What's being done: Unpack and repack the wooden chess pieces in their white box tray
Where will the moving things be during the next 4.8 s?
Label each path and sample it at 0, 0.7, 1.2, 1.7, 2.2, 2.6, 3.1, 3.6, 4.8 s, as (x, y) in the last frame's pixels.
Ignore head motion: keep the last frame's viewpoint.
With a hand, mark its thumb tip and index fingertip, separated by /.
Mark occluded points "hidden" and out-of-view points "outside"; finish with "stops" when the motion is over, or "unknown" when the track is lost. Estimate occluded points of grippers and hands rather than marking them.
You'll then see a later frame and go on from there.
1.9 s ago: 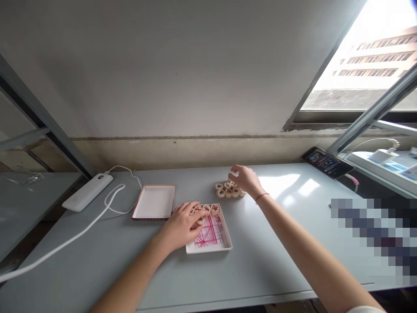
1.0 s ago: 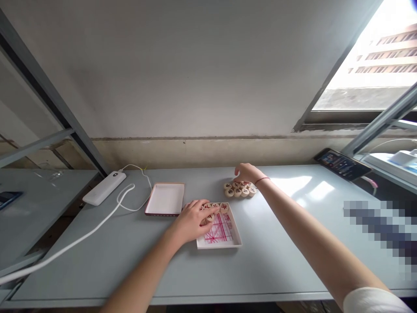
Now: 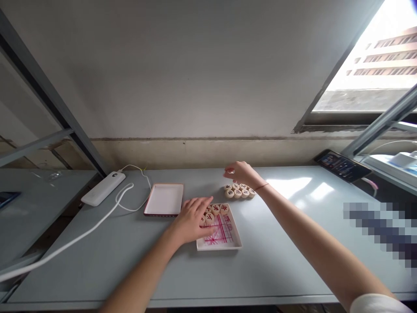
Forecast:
pair of red-marked wooden chess pieces: (229, 173) (232, 197) (226, 213) (219, 219) stops
pair of red-marked wooden chess pieces: hidden (251, 180) (251, 180) (251, 180) (251, 180) (243, 177) (236, 169) (228, 198) (229, 218)
left hand: (215, 228)/(215, 199) (218, 218)/(222, 216) (215, 222)/(217, 213) (214, 227)/(221, 203) (218, 222)/(220, 204) (217, 223)/(219, 204) (219, 228)/(217, 198) (226, 207)/(230, 194) (217, 226)/(220, 204)
right hand: (225, 177)/(225, 176) (236, 192)/(233, 192) (228, 218)/(223, 214) (223, 219)/(217, 220) (233, 194)/(230, 193) (239, 179)/(241, 176) (234, 173)/(233, 166) (228, 203)/(225, 194) (232, 222)/(226, 216)

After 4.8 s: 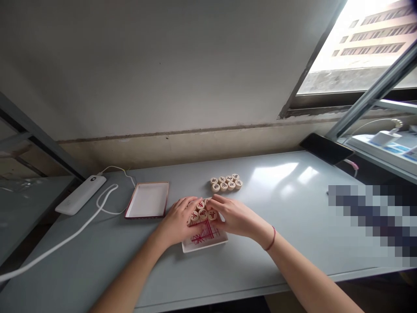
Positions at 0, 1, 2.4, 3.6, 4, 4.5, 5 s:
pair of black-marked wooden chess pieces: (214, 181) (210, 181) (192, 232) (187, 230) stops
pair of black-marked wooden chess pieces: (222, 180) (222, 180) (222, 180) hidden (223, 177) (215, 174) (198, 207)
left hand: (201, 223)/(204, 200) (204, 222)/(202, 199) (184, 223)/(187, 224) (186, 210)/(193, 205) (186, 211)/(193, 205) (190, 215)/(193, 203) (195, 217)/(198, 206)
right hand: (216, 218)/(210, 213) (210, 181)/(209, 181) (203, 223)/(192, 218) (220, 192)/(212, 184) (220, 177)/(221, 174) (212, 177)/(213, 173) (196, 209)/(196, 203)

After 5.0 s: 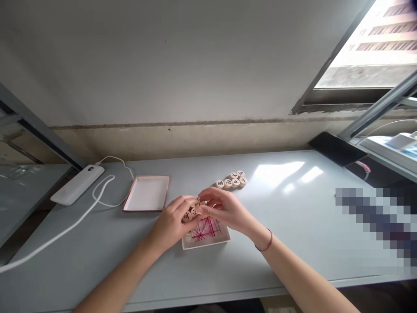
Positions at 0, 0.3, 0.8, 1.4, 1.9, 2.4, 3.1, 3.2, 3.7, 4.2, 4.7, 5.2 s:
pair of black-marked wooden chess pieces: (200, 203) (212, 196) (204, 224) (198, 223) stops
pair of black-marked wooden chess pieces: (234, 175) (234, 175) (234, 175) (234, 175) (231, 173) (229, 171) (209, 198) (215, 193) (215, 212) (208, 219) stops
pair of black-marked wooden chess pieces: (241, 174) (241, 174) (241, 174) (241, 174) (241, 174) (241, 174) (241, 174) (241, 174) (241, 174) (241, 174) (244, 172) (217, 189)
left hand: (197, 214)/(201, 203) (195, 226)/(202, 225) (199, 232)/(201, 211) (196, 229)/(203, 201) (194, 228)/(202, 204) (196, 233)/(202, 204) (204, 212)/(211, 205) (207, 220)/(212, 218) (206, 228)/(207, 217) (202, 228)/(206, 199) (201, 232)/(204, 200) (208, 222)/(204, 196)
right hand: (199, 207)/(198, 200) (211, 198)/(210, 195) (209, 227)/(200, 225) (200, 226)/(200, 226) (233, 172)/(233, 169) (228, 175)/(226, 171) (211, 194)/(212, 192) (217, 187)/(218, 188) (216, 215)/(210, 212) (209, 225)/(212, 230) (234, 172)/(241, 171) (212, 190)/(214, 189)

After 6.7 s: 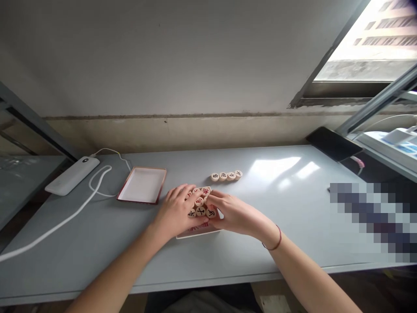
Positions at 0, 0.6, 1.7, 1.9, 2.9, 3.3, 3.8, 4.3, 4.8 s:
pair of black-marked wooden chess pieces: (215, 177) (214, 176) (192, 203) (183, 227) (182, 231) stops
pair of black-marked wooden chess pieces: (223, 177) (223, 177) (223, 177) (223, 177) (223, 177) (223, 177) (223, 177) (223, 177) (198, 197)
left hand: (205, 217)/(204, 192) (204, 222)/(204, 193) (186, 214)/(191, 209) (175, 228)/(181, 228) (179, 225)/(191, 232) (173, 204)/(182, 206) (193, 233)/(197, 225) (194, 237)/(191, 233) (195, 208)/(197, 195)
right hand: (215, 217)/(208, 214) (215, 187)/(210, 176) (195, 210)/(193, 201) (200, 205)/(198, 197) (195, 219)/(192, 210) (180, 243)/(185, 234) (216, 185)/(213, 171) (225, 182)/(216, 177) (197, 203)/(195, 192)

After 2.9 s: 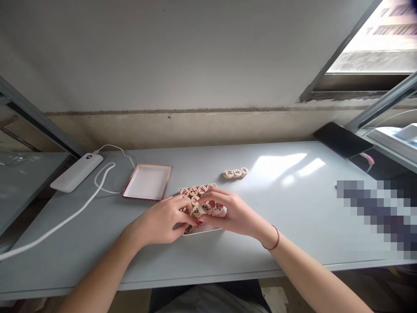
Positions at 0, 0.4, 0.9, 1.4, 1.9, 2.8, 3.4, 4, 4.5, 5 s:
pair of black-marked wooden chess pieces: (229, 174) (229, 174) (229, 174) (228, 174) (205, 195) (208, 198) (201, 226) stops
pair of black-marked wooden chess pieces: (237, 173) (237, 173) (237, 173) (237, 173) (237, 173) (237, 173) (237, 173) (237, 173) (234, 179) (208, 209)
left hand: (185, 222)/(197, 229) (179, 201)/(188, 203) (200, 230)/(203, 222) (200, 233)/(197, 229) (201, 205)/(203, 192) (200, 233)/(204, 229) (195, 238)/(203, 202) (191, 234)/(201, 202) (200, 242)/(205, 227) (204, 208)/(207, 195)
right hand: (202, 216)/(200, 208) (187, 239)/(192, 230) (222, 182)/(219, 167) (231, 179)/(221, 173) (204, 200)/(202, 189) (211, 197)/(208, 191) (200, 231)/(203, 231) (234, 179)/(229, 167) (234, 179)/(227, 175) (205, 208)/(201, 192)

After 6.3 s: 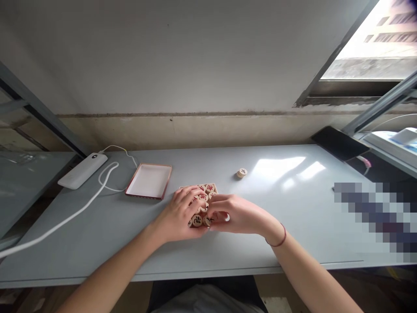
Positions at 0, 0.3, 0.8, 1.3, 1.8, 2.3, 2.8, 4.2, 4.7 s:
Chinese chess box lid: (149, 181) (149, 181) (149, 181) (149, 181) (149, 181) (149, 181) (149, 181) (198, 173) (198, 196)
white box tray: (201, 207) (201, 207) (201, 207) (201, 207) (201, 207) (201, 207) (197, 196) (198, 200) (198, 200)
pair of black-marked wooden chess pieces: (242, 173) (242, 173) (238, 173) (208, 196) (215, 186) (212, 195) (213, 206) (212, 205) hidden
left hand: (205, 223)/(208, 207) (208, 226)/(214, 212) (211, 222)/(214, 214) (205, 202)/(209, 192) (218, 218)/(217, 220) (214, 221)/(214, 217) (211, 214)/(208, 207) (175, 177)/(172, 160) (181, 189)/(185, 184)
right hand: (211, 224)/(213, 224) (220, 190)/(217, 186) (238, 174)/(231, 171) (203, 201)/(199, 190) (214, 186)/(212, 181) (214, 197)/(208, 191) (220, 211)/(214, 212) (219, 178)/(217, 169) (214, 192)/(209, 187)

